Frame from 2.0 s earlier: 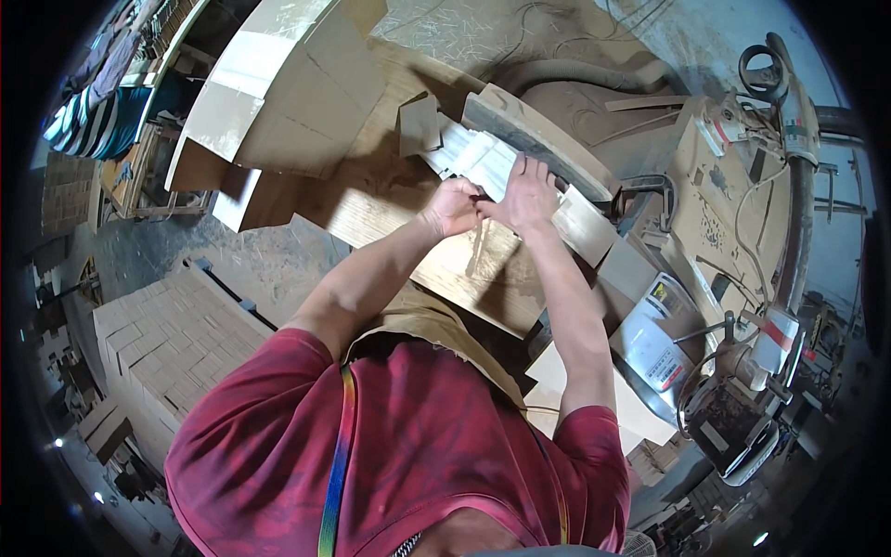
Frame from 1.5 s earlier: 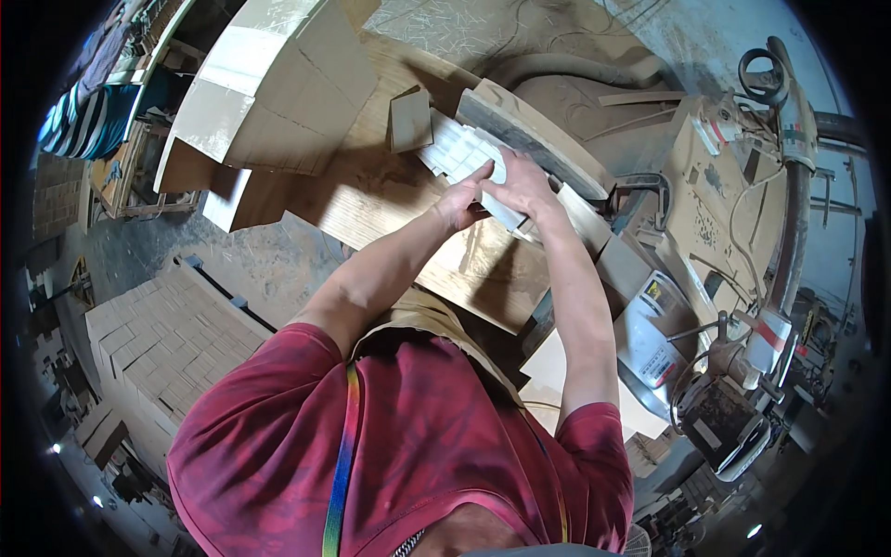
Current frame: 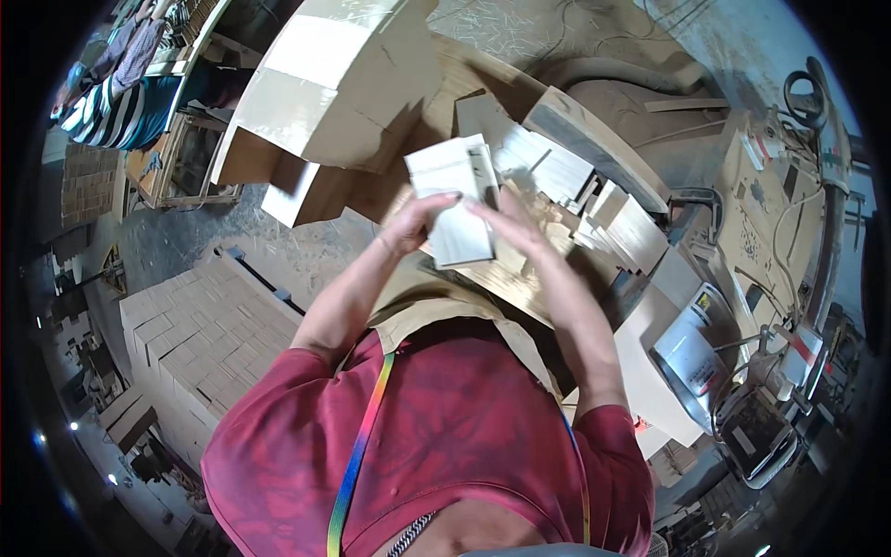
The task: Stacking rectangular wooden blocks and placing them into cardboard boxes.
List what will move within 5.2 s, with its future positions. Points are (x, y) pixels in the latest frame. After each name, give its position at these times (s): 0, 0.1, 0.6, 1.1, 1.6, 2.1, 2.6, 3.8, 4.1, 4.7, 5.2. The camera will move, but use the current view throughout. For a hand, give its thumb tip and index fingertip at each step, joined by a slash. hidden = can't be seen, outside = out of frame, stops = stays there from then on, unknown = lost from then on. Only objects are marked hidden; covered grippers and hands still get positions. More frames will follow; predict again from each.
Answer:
stack of thin wooden boards: (454, 199) (452, 200) (609, 311) (625, 341) (615, 333) (615, 337) (601, 331) (321, 215) (314, 215) (270, 238) (270, 238)
stack of thin wooden boards: (536, 157) (536, 157) (536, 157) (536, 157) (536, 157) (536, 157) (536, 157) (536, 157) (536, 157) (536, 157) (511, 175)
left hand: (453, 198)/(455, 188) (467, 199)/(466, 186) (528, 266)/(565, 198) (556, 307)/(613, 255) (542, 306)/(600, 254) (568, 322)/(613, 273) (554, 322)/(589, 289) (360, 210)/(380, 218) (342, 195)/(360, 207) (363, 265)/(381, 275) (438, 134)/(435, 145)
right hand: (467, 202)/(491, 188) (463, 213)/(481, 193) (576, 343)/(613, 327) (576, 349)/(609, 346) (581, 337)/(600, 326) (600, 362)/(610, 341) (644, 367)/(658, 312) (415, 174)/(407, 179) (386, 175)/(390, 191) (522, 218)/(538, 214) (571, 219)/(563, 215)

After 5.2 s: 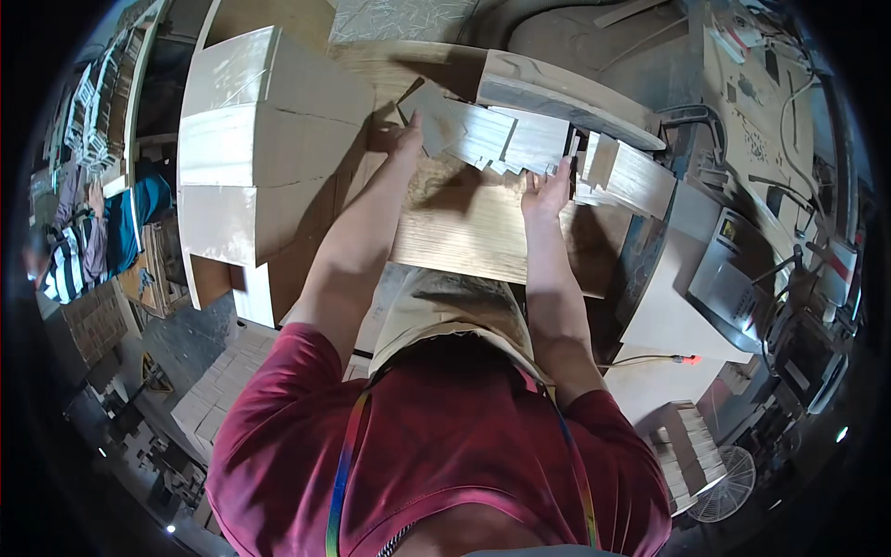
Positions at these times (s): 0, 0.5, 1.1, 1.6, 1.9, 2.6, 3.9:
stack of thin wooden boards: (490, 136) (491, 148) (469, 149) (444, 136) (487, 152) (657, 271) (672, 317)
left hand: (411, 119)/(412, 131) (440, 140)/(438, 149) (433, 160)/(442, 157) (427, 158)/(431, 116) (461, 163)/(473, 113) (589, 228)/(624, 137) (567, 245)/(604, 222)
right hand: (566, 163)/(557, 162) (555, 180)/(542, 170) (503, 207)/(512, 185) (483, 224)/(499, 172) (578, 164)/(547, 141) (619, 270)/(671, 241) (605, 347)/(611, 336)

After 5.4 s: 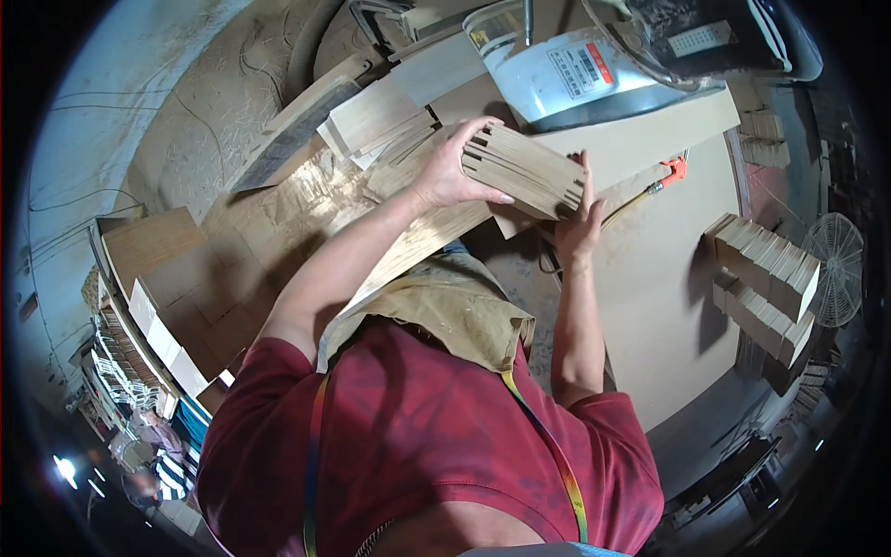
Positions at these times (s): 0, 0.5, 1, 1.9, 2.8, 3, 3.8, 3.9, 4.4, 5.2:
stack of thin wooden boards: (523, 171) (525, 174) (541, 156) (541, 164) (334, 295) (269, 389) (240, 425) (242, 421) (226, 397) (226, 397)
thick stack of wooden boards: (373, 121) (373, 121) (373, 121) (373, 121) (373, 121) (373, 121) (373, 121) (373, 121) (373, 121) (353, 125)
left hand: (506, 198)/(499, 110) (509, 172)/(488, 107) (514, 135)/(504, 94) (520, 150)/(505, 117) (393, 255)/(367, 225) (385, 298)/(372, 281) (304, 342)/(312, 327) (306, 342)/(316, 323) (312, 417)/(322, 392) (391, 127)/(398, 128)
right hand: (595, 191)/(580, 150) (581, 198)/(581, 156) (583, 168)/(586, 135) (577, 186)/(599, 158) (390, 208)/(370, 177) (324, 272)/(324, 259) (294, 300)/(314, 296) (292, 303)/(313, 299) (391, 226)/(404, 223) (445, 122)/(458, 130)

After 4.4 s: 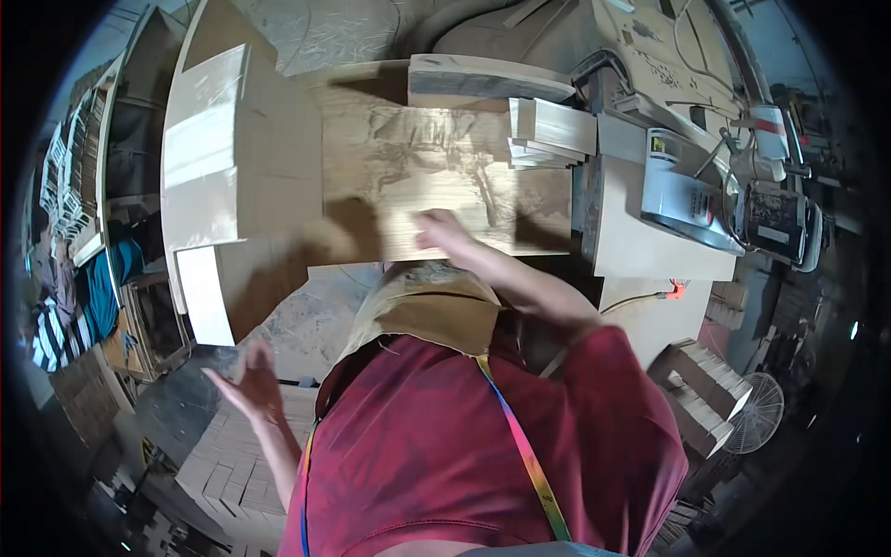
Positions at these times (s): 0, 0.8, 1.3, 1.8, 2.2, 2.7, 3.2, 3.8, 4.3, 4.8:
thick stack of wooden boards: (553, 131) (539, 135) (516, 137) (532, 157) (660, 240) (678, 239) (669, 242) (647, 247) (632, 217) (485, 247)
left hand: (219, 362)/(241, 340) (483, 135)/(473, 138) (444, 148)/(433, 154) (412, 187)/(411, 164) (527, 249)/(551, 176) (533, 235)/(576, 154) (523, 261)/(563, 177) (539, 258)/(575, 187) (527, 190)/(514, 162) (341, 189)/(376, 159)
right hand: (411, 217)/(417, 222) (519, 163)/(514, 175) (484, 165)/(492, 178) (465, 203)/(475, 186) (541, 279)/(583, 244) (546, 251)/(620, 239) (530, 277)/(606, 248) (545, 269)/(595, 246) (586, 220)/(568, 206) (555, 106)/(483, 127)

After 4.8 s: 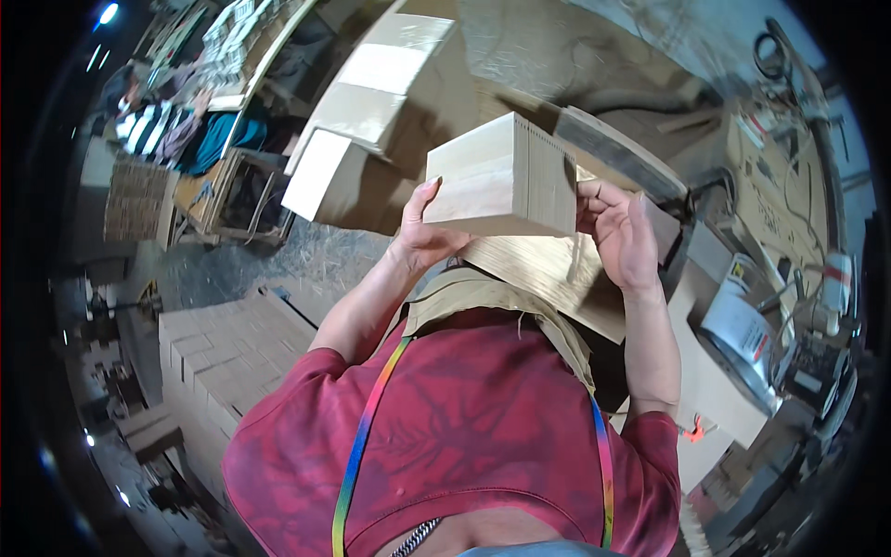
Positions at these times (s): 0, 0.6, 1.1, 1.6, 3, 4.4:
thick stack of wooden boards: (501, 177) (507, 241) (562, 198) (579, 190) (505, 257) (298, 217)
left hand: (436, 183)/(476, 181) (486, 232)/(488, 246) (531, 186)/(531, 221) (557, 190)/(544, 222) (502, 277)/(483, 275) (311, 258)/(331, 254)
right hand: (636, 189)/(572, 188) (553, 205)/(537, 210) (592, 162)/(575, 182) (612, 159)/(588, 177) (555, 232)/(549, 230) (412, 214)/(401, 218)

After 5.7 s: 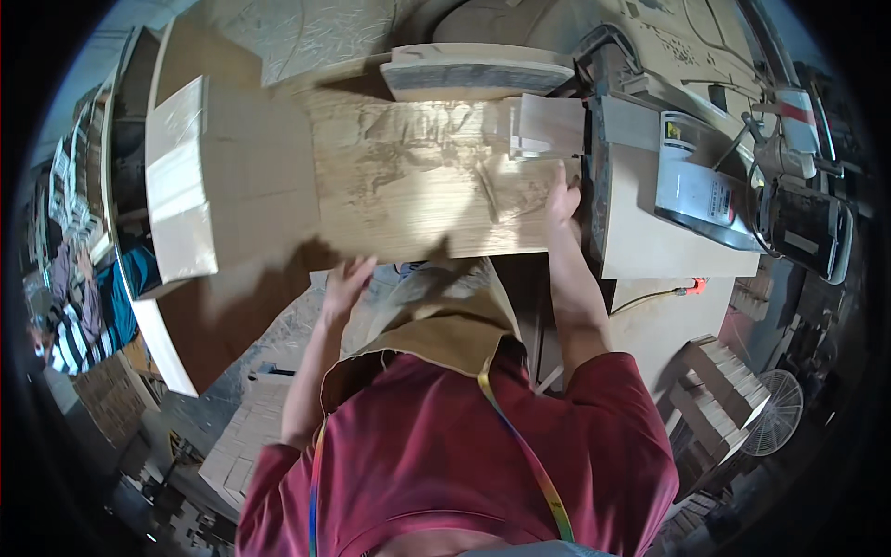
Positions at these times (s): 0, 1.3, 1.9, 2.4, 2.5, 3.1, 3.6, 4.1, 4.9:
stack of pinkish wooden boards: (547, 127) (492, 160) (476, 170) (471, 177) (517, 185) (625, 197) (621, 201) (625, 204) (611, 223)
left hand: (369, 264)/(371, 266) (485, 171)/(464, 160) (464, 176)/(454, 171) (423, 182)/(423, 167) (453, 194)/(450, 166) (543, 206)/(585, 121) (533, 216)/(578, 131) (540, 225)/(578, 134) (551, 216)/(580, 149)
right hand: (559, 164)/(573, 175) (522, 140)/(562, 133) (487, 165)/(503, 168) (460, 183)/(483, 181) (496, 207)/(522, 189) (568, 234)/(641, 209) (559, 237)/(639, 205) (557, 239)/(638, 215) (580, 244)/(632, 217)

